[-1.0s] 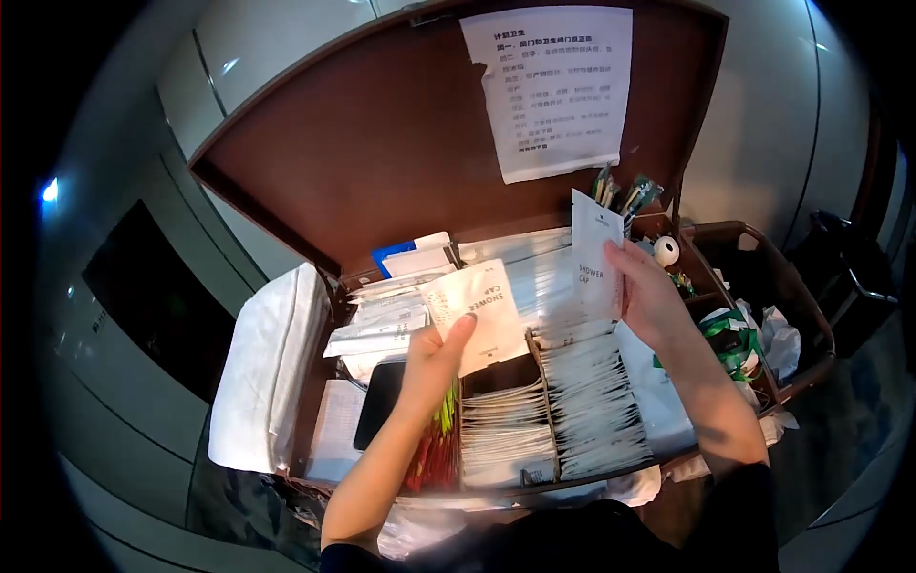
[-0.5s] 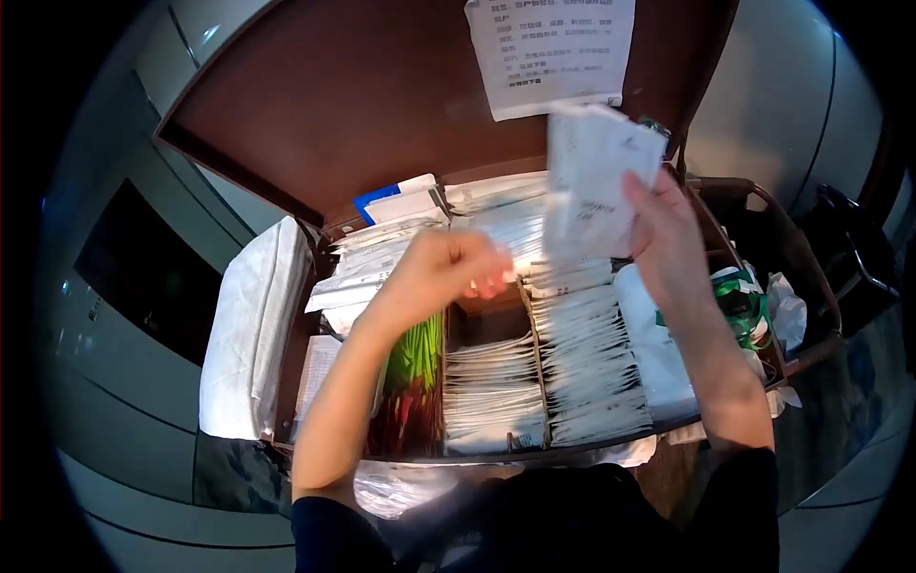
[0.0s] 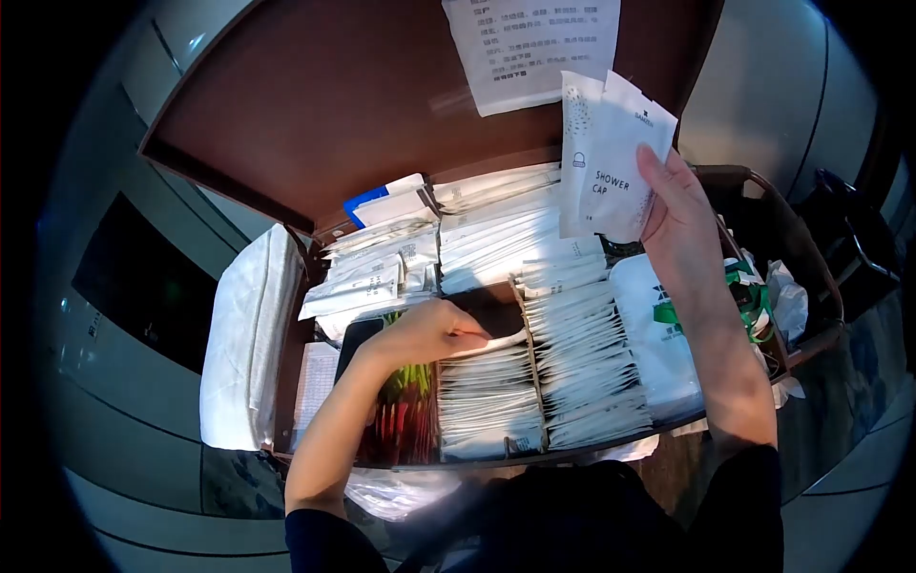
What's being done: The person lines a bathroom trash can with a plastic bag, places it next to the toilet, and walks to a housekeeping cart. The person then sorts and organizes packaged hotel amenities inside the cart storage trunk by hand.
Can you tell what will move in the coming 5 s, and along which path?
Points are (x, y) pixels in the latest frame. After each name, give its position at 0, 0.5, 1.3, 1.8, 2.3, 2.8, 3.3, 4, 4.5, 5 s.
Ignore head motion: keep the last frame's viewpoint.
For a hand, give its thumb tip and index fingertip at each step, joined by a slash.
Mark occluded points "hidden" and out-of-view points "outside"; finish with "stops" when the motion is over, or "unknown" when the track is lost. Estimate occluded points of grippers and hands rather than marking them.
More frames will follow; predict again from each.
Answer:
stack of white shower cap packets: (613, 160) (616, 162) (565, 245) (540, 288) (547, 242) (497, 286) (522, 266) (449, 330) (460, 344) (462, 363)
white shower cap packet: (487, 344) (447, 285) (444, 339) (429, 331) (378, 253) (422, 257) hidden hidden hidden hidden
left hand: (481, 353)/(485, 339) (427, 287)/(432, 291) (431, 339)/(424, 364) (408, 340)/(407, 351) (348, 270)/(372, 265) (428, 289)/(433, 268) (484, 254)/(499, 248) (514, 428)/(470, 359) (488, 433)/(450, 373) (451, 406)/(409, 328)
right hand: (649, 146)/(624, 135) (647, 149)/(631, 136) (573, 221)/(543, 196) (543, 275)/(520, 239) (566, 224)/(548, 197) (514, 276)/(509, 237) (531, 240)/(518, 221) (466, 331)/(463, 308) (473, 354)/(473, 330) (468, 384)/(486, 346)

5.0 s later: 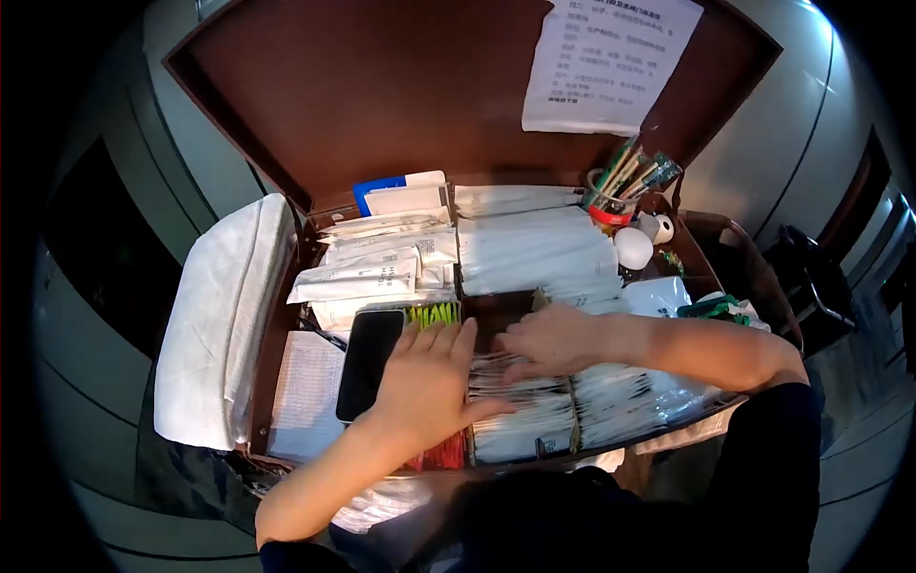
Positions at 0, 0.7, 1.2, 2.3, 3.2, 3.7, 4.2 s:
left hand: (504, 404)/(464, 321) (580, 391)/(533, 323) (579, 402)/(530, 339) (576, 390)/(523, 339) (581, 302)/(557, 295) (594, 318)/(539, 286) (709, 421)/(710, 346)
right hand: (505, 384)/(514, 349) (563, 323)/(562, 264) (564, 345)/(558, 284) (580, 318)/(577, 271) (568, 321)/(572, 280) (580, 318)/(579, 268) (786, 448)/(789, 432)

